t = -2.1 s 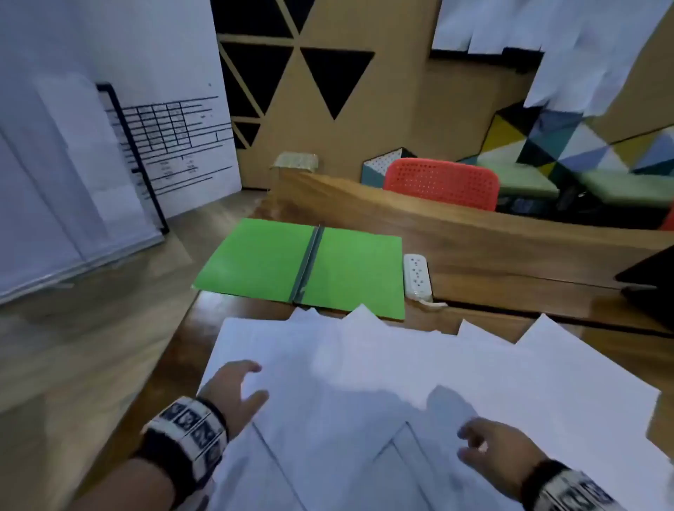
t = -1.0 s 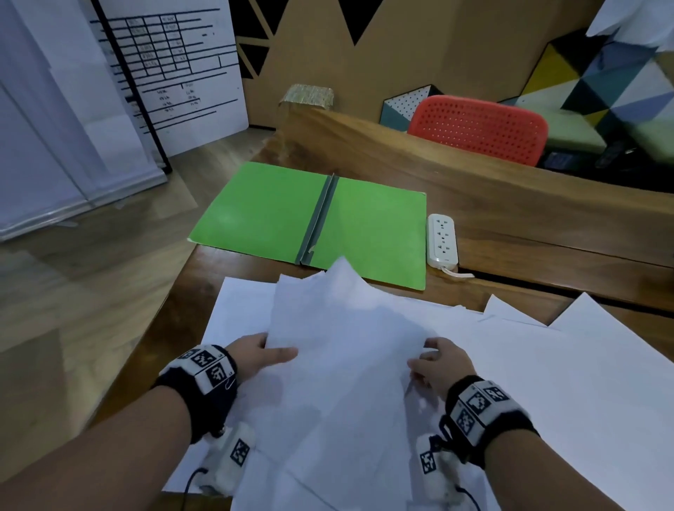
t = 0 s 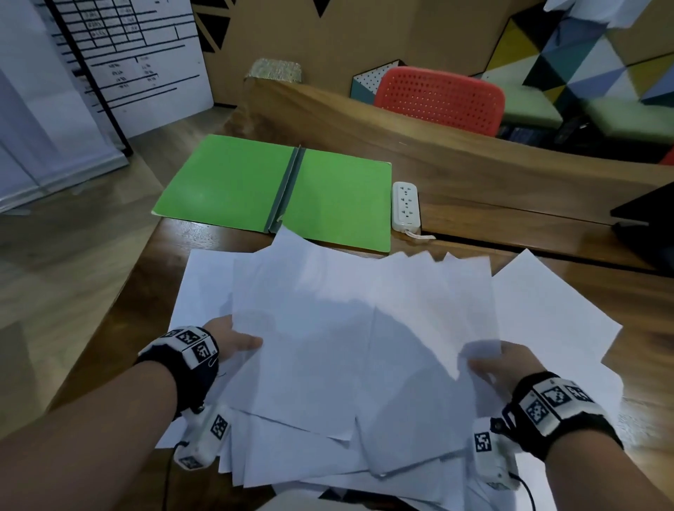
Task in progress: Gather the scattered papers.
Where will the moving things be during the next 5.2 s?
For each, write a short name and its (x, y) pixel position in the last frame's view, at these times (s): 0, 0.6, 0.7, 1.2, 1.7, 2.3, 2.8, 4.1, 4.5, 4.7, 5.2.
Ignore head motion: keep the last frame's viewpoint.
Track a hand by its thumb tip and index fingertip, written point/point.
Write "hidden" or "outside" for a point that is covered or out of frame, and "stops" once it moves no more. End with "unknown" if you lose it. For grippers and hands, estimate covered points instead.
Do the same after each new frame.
pile of white paper sheets: (353, 358) (355, 340) (348, 347) (333, 357) (328, 358) (330, 360) (350, 369) (338, 360) (330, 360) (330, 361) (327, 364)
left hand: (262, 339)/(249, 327) (254, 326)/(247, 321) (263, 303)/(238, 325) (269, 333)/(245, 326) (267, 340)/(255, 329) (261, 344)/(249, 329) (269, 346)/(258, 330) (267, 350)/(252, 335) (258, 355)/(251, 344) (261, 343)/(251, 341) (274, 346)/(258, 337)
right hand: (475, 363)/(478, 360) (451, 313)/(451, 316) (424, 340)/(423, 340) (416, 347)/(413, 364) (430, 317)/(434, 325) (389, 378)/(397, 385) (504, 363)/(548, 352) (573, 246)/(591, 239) (545, 190)/(565, 179) (491, 224)/(505, 220) (406, 326)/(418, 311)

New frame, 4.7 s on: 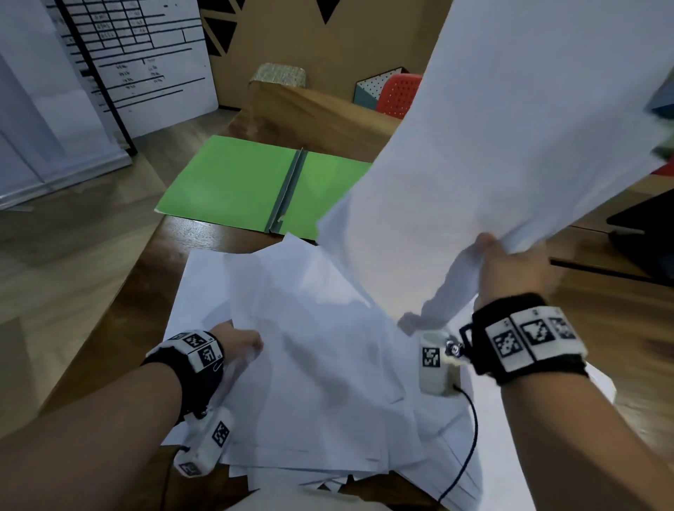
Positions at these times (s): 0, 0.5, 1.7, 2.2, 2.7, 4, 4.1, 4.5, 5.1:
pile of white paper sheets: (326, 358) (323, 363) (340, 366) (339, 364) (338, 369) (336, 352) (335, 354) (337, 357) (328, 359)
left hand: (259, 340)/(249, 338) (272, 343)/(256, 334) (274, 343)/(252, 328) (272, 343)/(246, 330) (274, 345)/(250, 331) (285, 340)/(265, 328) (279, 350)/(258, 334) (277, 350)/(251, 334) (276, 347)/(252, 337)
right hand: (486, 226)/(500, 223) (402, 326)/(414, 312) (553, 365)/(549, 364) (605, 343)/(600, 335) (624, 171)/(614, 169) (393, 359)/(390, 345) (376, 361)/(376, 335) (466, 366)/(496, 350) (463, 311)/(485, 295)

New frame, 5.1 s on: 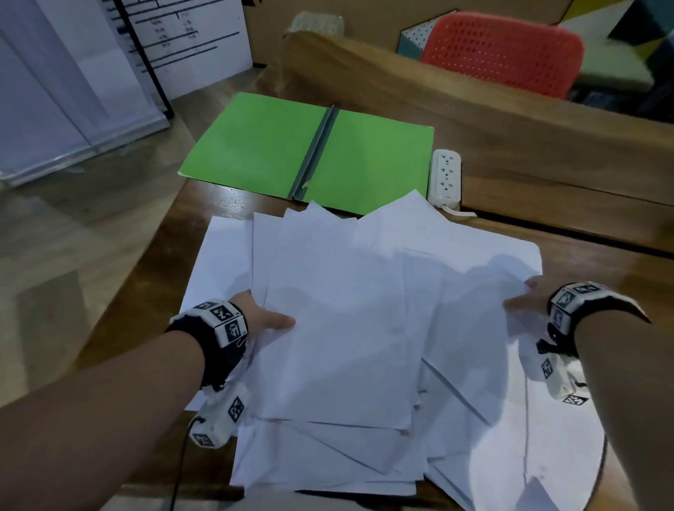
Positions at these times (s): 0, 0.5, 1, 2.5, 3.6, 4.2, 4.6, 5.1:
right hand: (504, 297)/(533, 280) (506, 305)/(524, 295) (605, 219)/(617, 249) (593, 312)/(595, 313) (544, 363)/(564, 372) (547, 367)/(566, 374) (658, 229)/(667, 239) (425, 331)/(445, 313)

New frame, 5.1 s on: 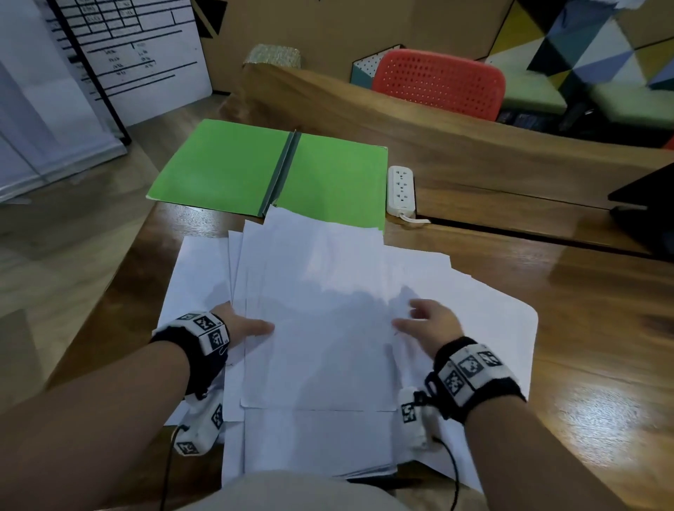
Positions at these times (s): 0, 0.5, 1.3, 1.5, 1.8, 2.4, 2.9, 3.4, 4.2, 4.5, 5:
pile of white paper sheets: (321, 342) (328, 341) (326, 339) (328, 337) (321, 337) (322, 342) (360, 329) (357, 342) (345, 335) (341, 320) (343, 293)
left hand: (279, 329)/(256, 318) (278, 327)/(247, 315) (278, 326)/(234, 312) (276, 326)/(232, 312) (279, 323)/(239, 313) (297, 334)/(278, 312) (317, 323)/(306, 304) (233, 311)/(210, 303) (212, 282)/(214, 276) (191, 232)/(193, 221) (151, 142)/(150, 138)
right hand: (392, 325)/(409, 309) (495, 336)/(506, 342) (476, 331)/(497, 338) (488, 329)/(505, 334) (594, 252)/(610, 247) (369, 343)/(385, 336) (399, 332)/(408, 333) (415, 345)/(427, 356) (417, 345)/(427, 354) (419, 347)/(428, 357) (422, 347)/(431, 358)

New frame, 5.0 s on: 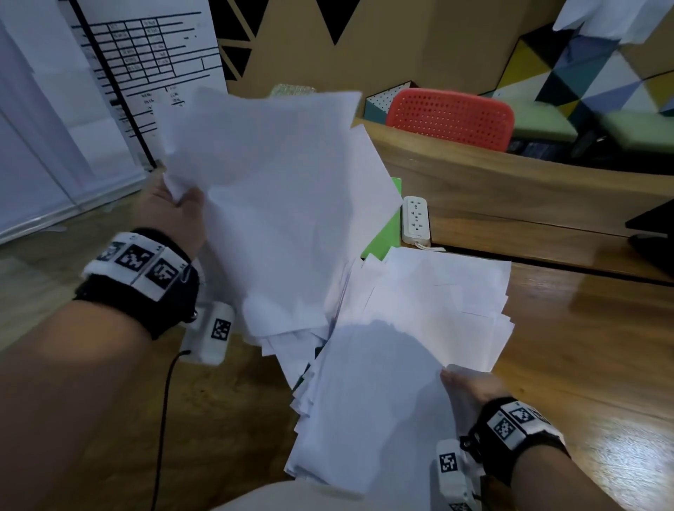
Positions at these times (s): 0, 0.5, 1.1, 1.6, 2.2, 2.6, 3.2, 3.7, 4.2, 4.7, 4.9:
pile of white paper sheets: (363, 321) (365, 312) (353, 338) (350, 353) (359, 350) (388, 345) (387, 327) (363, 355) (365, 363) (361, 358) (360, 356)
left hand: (195, 184)/(193, 179) (160, 150)/(160, 146) (175, 295)/(161, 288) (199, 330)/(193, 321) (208, 336)/(195, 324) (215, 356)/(207, 341) (233, 333)/(215, 311) (228, 325)/(226, 302) (231, 318)/(209, 300) (207, 287)/(203, 285) (218, 300)/(217, 295)
right hand: (442, 377)/(451, 388) (440, 378)/(448, 389) (446, 375)/(450, 389) (446, 377)/(457, 386) (476, 373)/(493, 387) (555, 315)/(581, 327) (525, 291)/(536, 309) (469, 362)/(487, 375) (465, 358)/(477, 370) (457, 362)/(470, 381) (458, 364)/(469, 380)

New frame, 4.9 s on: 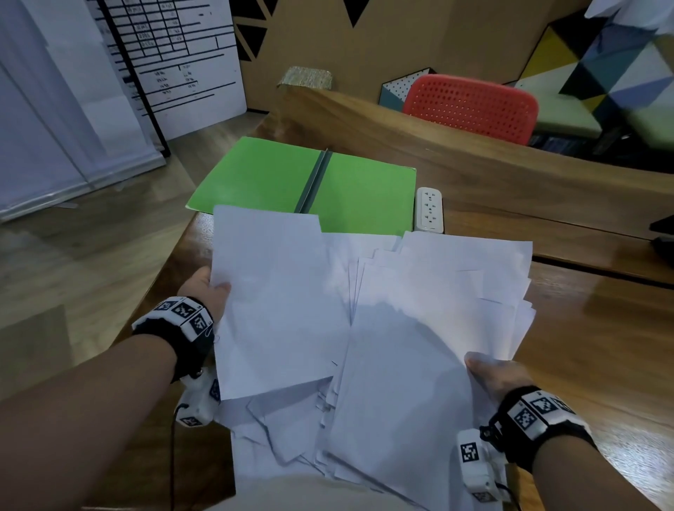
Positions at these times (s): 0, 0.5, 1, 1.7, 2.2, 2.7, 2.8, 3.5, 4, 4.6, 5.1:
pile of white paper sheets: (366, 348) (370, 353) (370, 352) (367, 345) (371, 347) (364, 331) (364, 330) (371, 332) (375, 336) (374, 347) (381, 353)
left hand: (226, 284)/(225, 279) (234, 289)/(237, 267) (234, 300)/(230, 285) (255, 254)/(250, 248) (252, 287)/(247, 277) (216, 171)/(218, 155) (214, 156)/(219, 150) (210, 146)/(205, 137) (223, 98)/(205, 84) (320, 291)/(301, 277) (347, 325)/(324, 298)
right hand: (465, 361)/(476, 377) (464, 361)/(476, 377) (466, 364)/(476, 382) (463, 363)/(476, 378) (463, 365)/(474, 382) (462, 363)/(476, 376) (463, 363)/(477, 376) (463, 364)/(477, 375) (460, 364)/(474, 377) (454, 365)/(464, 380) (451, 381)/(464, 391)

